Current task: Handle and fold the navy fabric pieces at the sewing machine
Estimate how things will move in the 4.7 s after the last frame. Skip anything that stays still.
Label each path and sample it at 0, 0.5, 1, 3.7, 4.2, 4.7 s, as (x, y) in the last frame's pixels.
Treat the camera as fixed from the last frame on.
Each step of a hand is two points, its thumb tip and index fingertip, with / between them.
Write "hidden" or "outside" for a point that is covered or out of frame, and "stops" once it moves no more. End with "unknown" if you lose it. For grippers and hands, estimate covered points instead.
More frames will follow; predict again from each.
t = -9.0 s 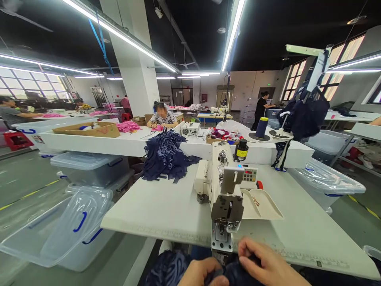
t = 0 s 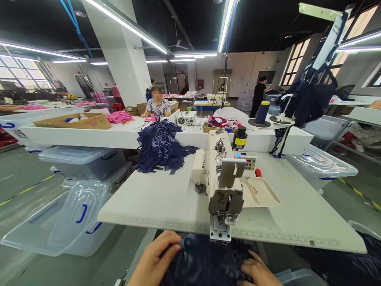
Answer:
navy patterned fabric piece: (208, 262) (214, 259) (221, 255) (228, 272) (240, 267) hidden
navy patterned fabric piece: hidden hidden hidden (170, 276) (175, 281) (237, 262)

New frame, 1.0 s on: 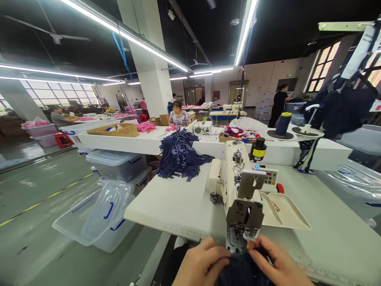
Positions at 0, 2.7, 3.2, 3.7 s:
navy patterned fabric piece: (239, 272) outside outside hidden
navy patterned fabric piece: hidden outside outside (257, 285)
left hand: (224, 257)/(230, 255) outside/(177, 277) outside outside
right hand: (249, 249)/(247, 252) outside unknown

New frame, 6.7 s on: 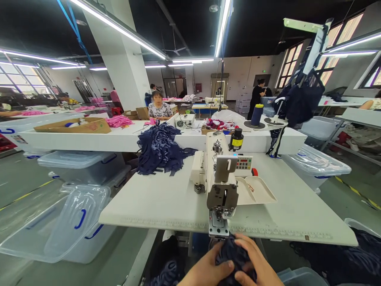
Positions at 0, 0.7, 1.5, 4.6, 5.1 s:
navy patterned fabric piece: (233, 259) (232, 268) (217, 251) (225, 271) hidden
navy patterned fabric piece: hidden hidden hidden outside (226, 275)
left hand: (236, 266)/(235, 249) (230, 262)/(231, 266) (208, 228)/(213, 227) outside/(195, 258) (222, 285)/(229, 260)
right hand: (237, 274)/(231, 248) (237, 259)/(248, 275) (224, 222)/(223, 223) (237, 282)/(232, 279) unknown

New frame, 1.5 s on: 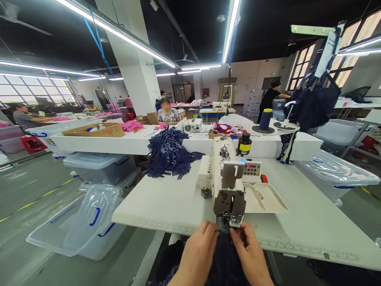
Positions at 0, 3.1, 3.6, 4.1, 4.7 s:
navy patterned fabric piece: (224, 258) (232, 281) hidden hidden hidden
navy patterned fabric piece: hidden outside (233, 285) (239, 281) outside
left hand: (214, 233)/(220, 233) outside/(201, 265) outside/(237, 270) outside/(230, 284) (240, 285)/outside
right hand: (232, 228)/(230, 229) outside unknown

